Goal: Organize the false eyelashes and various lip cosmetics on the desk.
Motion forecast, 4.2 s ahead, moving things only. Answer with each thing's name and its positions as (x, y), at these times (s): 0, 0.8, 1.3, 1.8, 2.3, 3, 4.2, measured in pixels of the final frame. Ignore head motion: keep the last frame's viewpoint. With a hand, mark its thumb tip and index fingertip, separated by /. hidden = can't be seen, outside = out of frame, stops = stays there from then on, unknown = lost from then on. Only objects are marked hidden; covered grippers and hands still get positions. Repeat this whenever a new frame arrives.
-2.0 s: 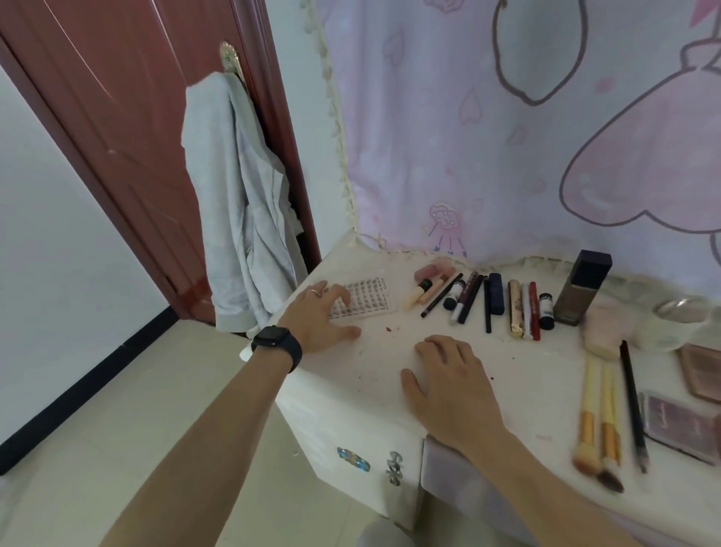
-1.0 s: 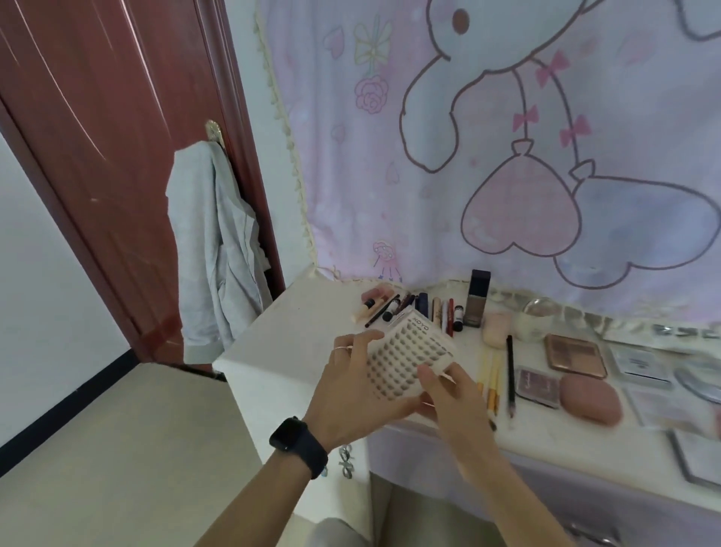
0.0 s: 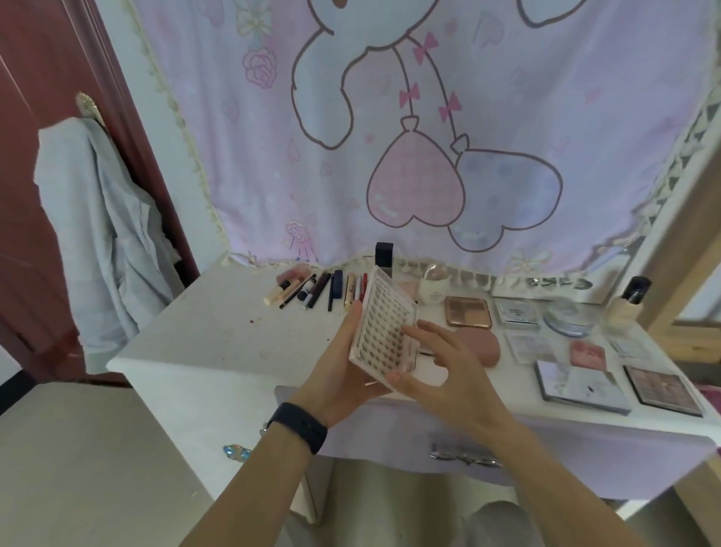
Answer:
clear false eyelash case: (384, 329) (358, 333) (374, 339) (393, 307) (394, 302) (387, 302) (163, 347)
left hand: (361, 303)/(400, 315) (332, 298)/(384, 320) (334, 295)/(388, 316) (408, 367)/(382, 276) (403, 341)/(390, 282) (384, 336)/(371, 281) (144, 361)/(154, 348)
right hand: (390, 376)/(400, 325) (383, 371)/(386, 317) (363, 384)/(382, 297) (421, 265)/(367, 323) (390, 321)/(390, 294) (400, 311)/(381, 280) (260, 342)/(260, 338)

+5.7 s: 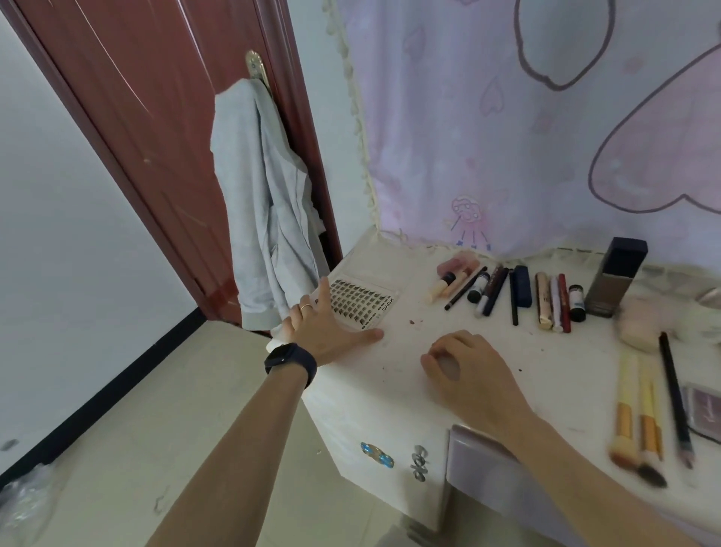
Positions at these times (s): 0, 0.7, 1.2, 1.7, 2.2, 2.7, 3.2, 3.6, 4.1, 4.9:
clear false eyelash case: (358, 302) (375, 273) stops
pink lip gloss bottle: (448, 267) (448, 267) (448, 267) (448, 267) (460, 264) (460, 252) (631, 444) (708, 507) (656, 464) (612, 426)
pink lip gloss cap with wand: (466, 261) (466, 261) (466, 261) (466, 261) (474, 262) (482, 232) (664, 441) outside (688, 468) (653, 428)
left hand: (383, 330)/(321, 275) (400, 292)/(342, 251) (395, 300)/(350, 255) (445, 269)/(428, 246) (478, 255)/(447, 276) (480, 243)/(462, 258) (625, 448)/(637, 435) (710, 479)/(719, 519) (632, 421)/(651, 476) (592, 381)/(634, 422)
right hand: (426, 356)/(429, 359) (422, 360)/(423, 333) (422, 359)/(422, 333) (457, 366)/(446, 333) (461, 370)/(449, 339) (482, 349)/(474, 329) outside/(703, 454) outside outside (689, 480)/(703, 447)

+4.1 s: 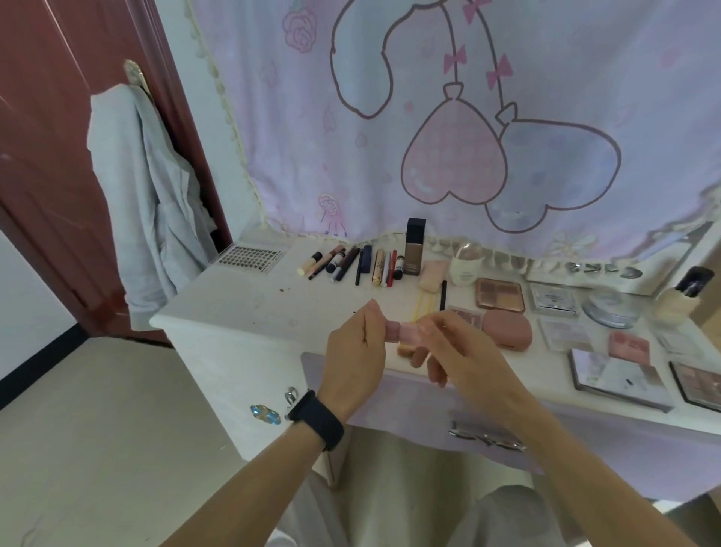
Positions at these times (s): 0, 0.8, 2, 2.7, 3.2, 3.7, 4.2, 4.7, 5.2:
pink lip gloss bottle: (392, 332) (368, 314) (344, 312) (337, 316) (336, 325) (359, 298) (338, 298) (282, 271) (220, 279)
pink lip gloss cap with wand: (411, 334) (393, 315) (367, 315) (362, 317) (364, 325) (389, 301) (380, 296) (367, 273) (294, 285)
left hand: (371, 304)/(387, 337) (349, 283)/(377, 308) (327, 282)/(353, 308) (322, 298)/(329, 331) (340, 326)/(328, 333) (367, 285)/(364, 300) (343, 295)/(320, 309) (273, 260)/(309, 278) (231, 276)/(224, 280)
right hand: (417, 325)/(410, 334) (383, 321)/(390, 304) (358, 307)/(358, 309) (376, 321)/(360, 310) (376, 312)/(364, 315) (392, 304)/(390, 296) (390, 297)/(381, 288) (363, 285)/(369, 263) (283, 285)/(288, 278)

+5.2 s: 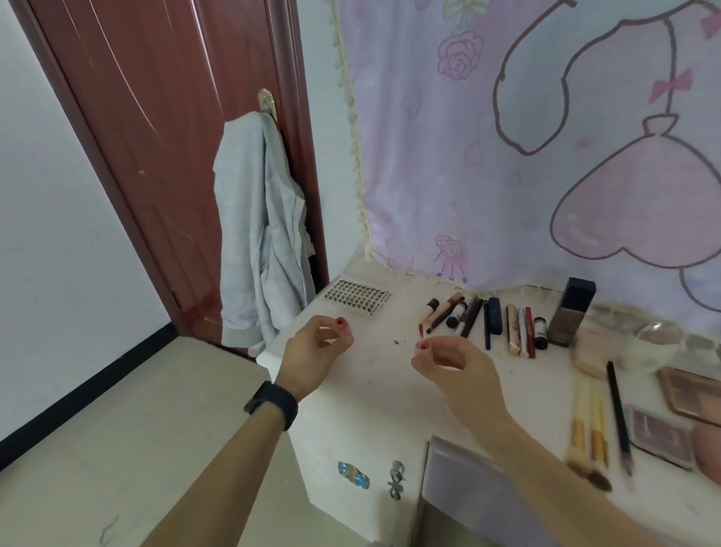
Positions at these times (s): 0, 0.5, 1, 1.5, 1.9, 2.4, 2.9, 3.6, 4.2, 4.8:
pink lip gloss bottle: (341, 330) (314, 308) (319, 309) stops
pink lip gloss cap with wand: (424, 348) (338, 311) stops
cream lip gloss tube: (422, 315) (422, 315) (422, 315) (422, 315) (422, 315) (421, 312) (428, 312) (622, 492) (671, 516) (620, 490)
black lip gloss cap with wand: (433, 305) (433, 305) (433, 305) (433, 305) (433, 305) (430, 304) (442, 301) (649, 495) (704, 523) (654, 497)
left hand: (352, 328)/(342, 330) (319, 311)/(314, 304) (319, 314)/(317, 309) (319, 319)/(319, 315) (347, 311)/(352, 294) (416, 309)/(402, 309) (421, 319)/(418, 317) (644, 505)/(624, 478) (674, 494)/(632, 508) (613, 466)/(582, 478)
right hand: (417, 351)/(422, 341) (335, 314)/(337, 309) (339, 309)/(343, 311) (337, 315)/(347, 311) (436, 391)/(431, 380) (464, 403)/(466, 390) (463, 404)/(469, 389) (679, 485)/(656, 498) outside/(703, 503) (655, 506)/(658, 496)

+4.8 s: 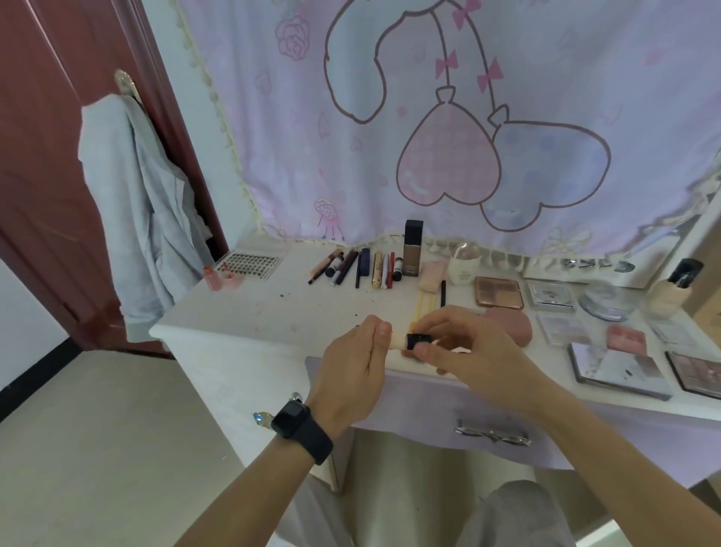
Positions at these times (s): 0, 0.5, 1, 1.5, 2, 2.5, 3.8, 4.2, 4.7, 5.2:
cream lip gloss tube: (397, 341) (388, 328) (372, 334) (281, 305) (187, 296) (199, 289) stops
black lip gloss cap with wand: (418, 341) (425, 322) (421, 324) (375, 291) (250, 300) (228, 294) stops
slim peach lip gloss tube: (321, 266) (321, 266) (321, 266) (321, 266) (321, 266) (321, 266) (321, 266) (321, 266) (316, 258) (333, 289)
rose-brown lip gloss cap with wand: (335, 255) (335, 255) (335, 255) (335, 255) (335, 255) (335, 255) (335, 255) (335, 255) (331, 251) (358, 288)
left hand: (385, 323)/(384, 344) (371, 307)/(373, 337) (378, 329)/(384, 332) (283, 309)/(289, 304) (192, 298)/(188, 296) (202, 293)/(201, 289) (222, 301)/(219, 282) (311, 272)/(305, 263) (304, 262)/(303, 265) (314, 291)/(318, 287)
right hand: (416, 344)/(414, 336) (415, 329)/(412, 316) (421, 334)/(412, 313) (370, 301)/(367, 287) (243, 308)/(243, 302) (224, 294)/(230, 290) (302, 323)/(300, 318) (324, 326)/(332, 312) (327, 327)/(337, 318) (365, 281)/(370, 281)

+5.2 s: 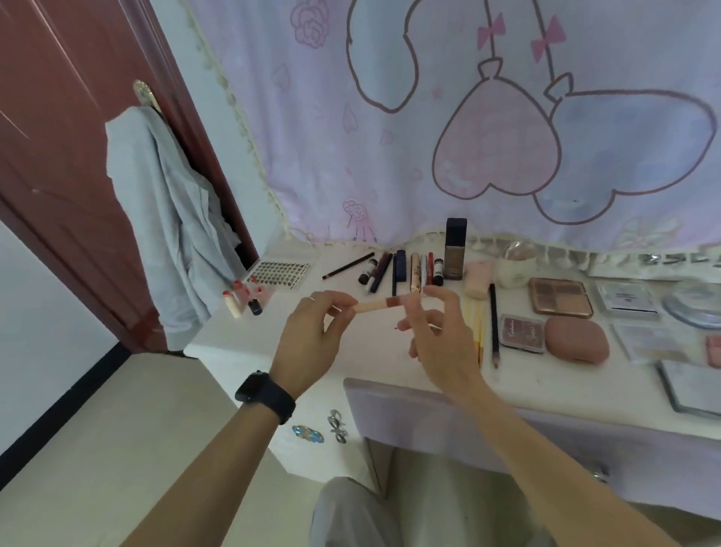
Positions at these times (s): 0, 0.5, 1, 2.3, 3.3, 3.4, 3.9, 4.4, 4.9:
slim peach lip gloss tube: (371, 306) (410, 356) (388, 373) (292, 367) (205, 305) (212, 307) (219, 310) (220, 313) (209, 310)
rose-brown lip gloss cap with wand: (398, 301) (428, 353) (405, 362) (361, 336) (236, 314) (237, 315) (237, 317) (235, 318) (231, 319)
left hand: (350, 310)/(354, 304) (399, 360)/(401, 346) (372, 362)/(365, 406) (272, 367)/(269, 392) (211, 308)/(211, 307) (217, 307)/(218, 308) (230, 321)/(227, 318) (227, 328)/(222, 317) (227, 339)/(225, 322)
right hand: (408, 298)/(413, 295) (431, 338)/(421, 357) (405, 358)/(399, 365) (374, 335)/(364, 328) (239, 324)/(241, 320) (241, 322)/(244, 319) (239, 322)/(249, 323) (236, 324)/(251, 325) (306, 345)/(309, 339)

